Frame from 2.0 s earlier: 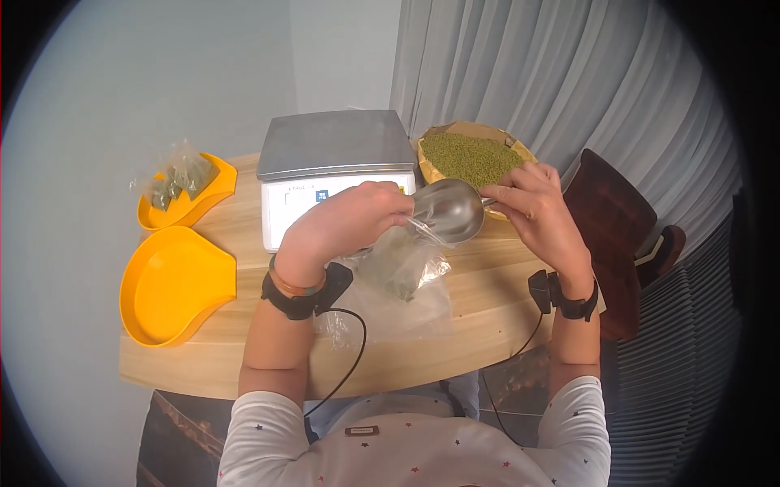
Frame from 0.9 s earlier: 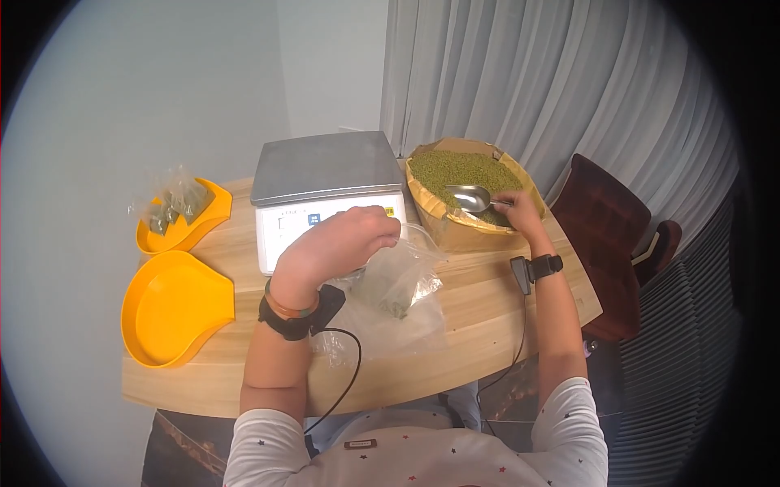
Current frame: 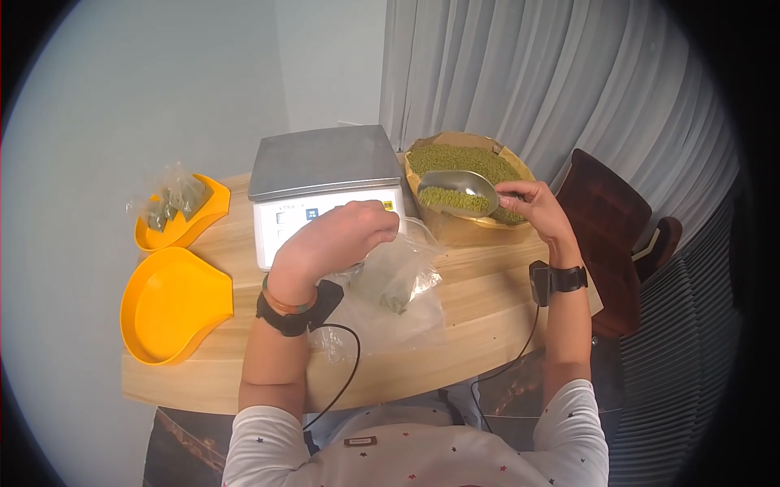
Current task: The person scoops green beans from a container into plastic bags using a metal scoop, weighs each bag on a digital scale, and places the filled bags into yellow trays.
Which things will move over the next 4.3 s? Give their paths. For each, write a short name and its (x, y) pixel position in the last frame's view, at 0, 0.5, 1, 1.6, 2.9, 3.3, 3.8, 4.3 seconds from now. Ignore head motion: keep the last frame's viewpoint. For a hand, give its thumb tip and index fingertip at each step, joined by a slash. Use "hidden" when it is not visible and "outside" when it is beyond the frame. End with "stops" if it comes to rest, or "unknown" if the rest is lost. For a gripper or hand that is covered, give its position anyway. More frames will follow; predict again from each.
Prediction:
metal scoop: (462, 195) (436, 225) (476, 177) (468, 193) stops
clear plastic zip bag: (397, 268) (398, 274) (403, 270) (365, 138) (309, 135) stops
clear plastic zip bag: hidden hidden hidden (415, 279) (415, 279) (403, 291) (390, 303) (374, 298)
left hand: (390, 237)/(386, 234) (394, 241)/(390, 236) (399, 234)/(395, 231) (348, 79)/(343, 79) (345, 297)/(318, 295) (341, 309)/(320, 304) (341, 315)/(325, 314) (348, 279)/(337, 276)
right hand: (500, 200)/(494, 189) (482, 215)/(471, 200) (514, 183)/(508, 173) (507, 186)/(503, 177) (438, 239)/(428, 224) (415, 264)/(402, 248) (391, 288)/(374, 269) (364, 269)/(345, 251)

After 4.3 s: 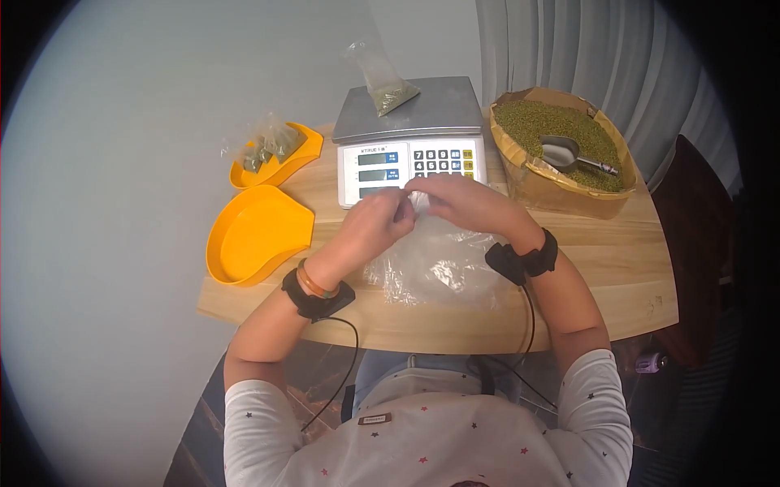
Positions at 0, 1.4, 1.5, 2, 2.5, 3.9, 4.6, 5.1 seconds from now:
metal scoop: (564, 153) (564, 153) (564, 153) (564, 153) (564, 153) (559, 157) (566, 138) (568, 129)
clear plastic zip bag: (384, 83) (391, 85) (392, 85) (295, 102) (290, 137) (296, 132) stops
clear plastic zip bag: (429, 241) (497, 192) (492, 192) (477, 192) (486, 188) (492, 169) (498, 178) (487, 185)
left hand: (412, 220)/(403, 216) (396, 77)/(384, 87) (393, 78)/(384, 84) (291, 102)/(291, 108) (292, 132)/(288, 128) (447, 136)/(444, 135) (465, 147)/(455, 146) (474, 167)/(470, 162)
right hand: (429, 213)/(410, 192) (544, 182)/(558, 173) (540, 181)/(554, 172) (527, 179)/(539, 172) (526, 179)/(540, 175) (587, 158)/(589, 149) (591, 153)/(592, 146) (600, 145)/(597, 139)

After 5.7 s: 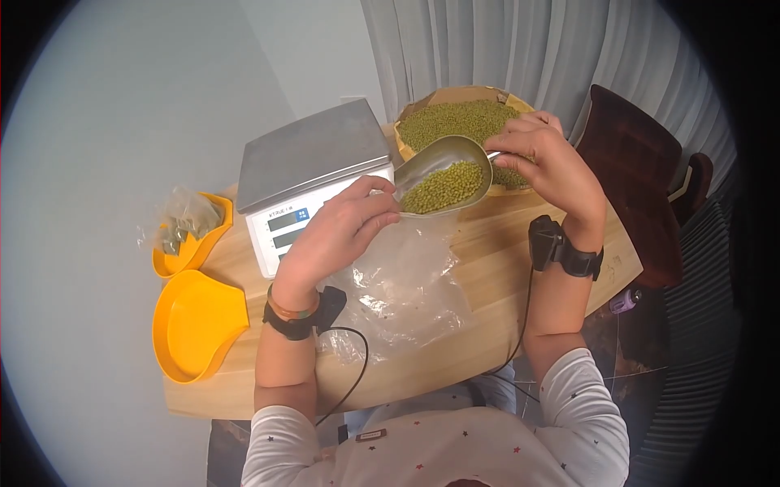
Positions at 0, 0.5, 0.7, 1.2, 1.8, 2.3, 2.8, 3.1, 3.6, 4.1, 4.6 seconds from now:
metal scoop: (446, 175) (443, 173) (476, 142) (466, 155) (484, 134) (467, 142) (428, 185) (453, 149) (472, 154) (479, 139) (478, 139)
clear plastic zip bag: (405, 258) (399, 255) (398, 254) (397, 241) (403, 241) (404, 244) (396, 256) stops
left hand: (393, 218)/(392, 212) (387, 213)/(382, 208) (376, 209)/(367, 206) (371, 204)/(362, 200) (380, 213)/(373, 205) (388, 214)/(386, 207) (384, 217)/(380, 206) (373, 218)/(368, 210) stops
right hand: (498, 161)/(491, 149) (498, 156)/(490, 146) (518, 140)/(513, 129) (492, 155)/(489, 148) (516, 143)/(513, 136) (515, 142)/(508, 131) (478, 167)/(466, 157) (506, 144)/(497, 134) (499, 154)/(492, 148) (507, 153)/(506, 148) (517, 151)/(512, 146)

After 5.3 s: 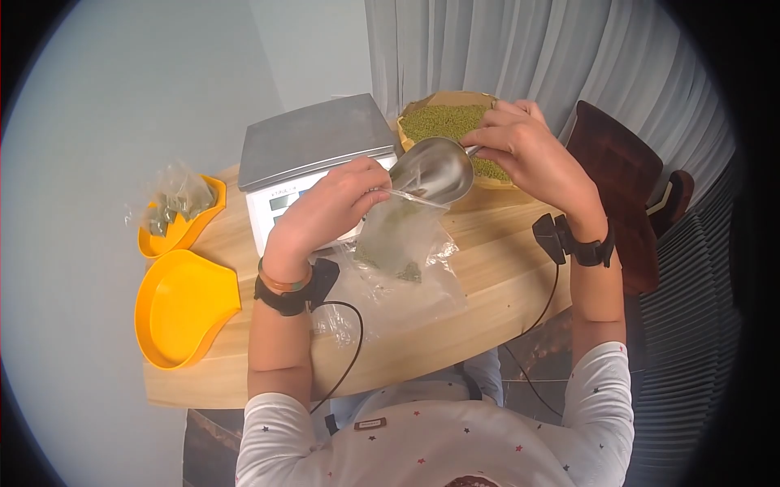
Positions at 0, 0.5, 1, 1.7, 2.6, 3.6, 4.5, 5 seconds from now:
metal scoop: (435, 172) (491, 121) (466, 152) (475, 135) (439, 170) (463, 151) (473, 134) (444, 160)
right hand: (484, 151)/(471, 140) (524, 123)/(515, 114) (492, 155)/(488, 148) (504, 151)/(501, 146) (486, 158)/(476, 145) (490, 154)/(484, 148) (505, 147)/(502, 142) (493, 150)/(484, 137)

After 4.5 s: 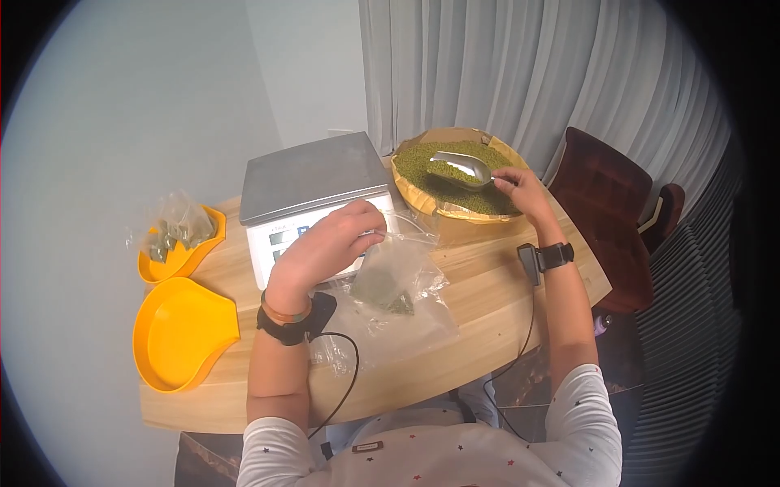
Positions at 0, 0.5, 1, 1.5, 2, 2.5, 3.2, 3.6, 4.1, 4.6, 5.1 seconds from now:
metal scoop: (463, 170) (434, 199) (438, 181) (453, 185) (457, 176) (463, 172) (417, 216) (433, 208) (492, 183) (470, 189) (469, 190)
clear plastic zip bag: (391, 268) (388, 274) (386, 271) (388, 268) (390, 267) (389, 267) (387, 278) (405, 279) (417, 251) (414, 239) (347, 195)
left hand: (379, 240)/(377, 232) (382, 245)/(383, 236) (378, 245)/(376, 235) (374, 236)/(374, 228) (378, 236)/(376, 230) (377, 238)/(377, 232) (378, 245)/(379, 236) (380, 247)/(376, 238) (382, 219)/(375, 216) (374, 190)/(362, 190) (307, 122)/(299, 126)
right hand: (493, 182)/(491, 177) (480, 188)/(471, 176) (484, 175)/(474, 165) (480, 183)/(472, 176) (484, 188)/(480, 183) (496, 182)/(493, 177) (457, 203)/(450, 192) (477, 199)/(469, 189) (525, 182)/(513, 178) (496, 187)/(492, 189) (495, 190)/(484, 187)

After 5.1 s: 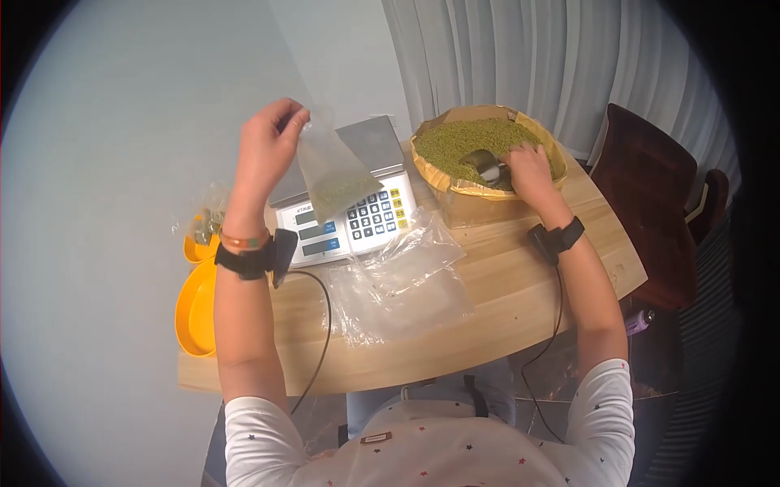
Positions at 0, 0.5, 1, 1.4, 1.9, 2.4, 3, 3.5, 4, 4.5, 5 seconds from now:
clear plastic zip bag: (334, 173) (313, 145) (314, 144) (314, 144) (314, 144) (314, 144) (312, 141) (315, 146) (265, 153) (181, 224) (194, 231)
clear plastic zip bag: (408, 258) (408, 258) (408, 258) (408, 259) (407, 257) (405, 259) (423, 211) (430, 205) (431, 210) (420, 219) (417, 218)
left hand: (305, 113)/(300, 117) (295, 108)/(292, 108) (319, 150)/(310, 149) (376, 285)/(349, 291) (372, 236)/(366, 235) (375, 224)/(367, 220) (315, 130)/(279, 123) (317, 133)/(310, 146) (258, 138)/(260, 152) (167, 214)/(174, 218) (190, 237)/(189, 242)
right hand: (514, 165)/(503, 163) (512, 160)/(505, 149) (422, 157)/(418, 147) (421, 173)/(418, 164) (406, 217)/(379, 196) (416, 208)/(416, 200) (455, 180)/(456, 171) (466, 175)/(465, 166) (464, 179)/(465, 170) (443, 190)/(440, 180) (433, 192)/(431, 183)

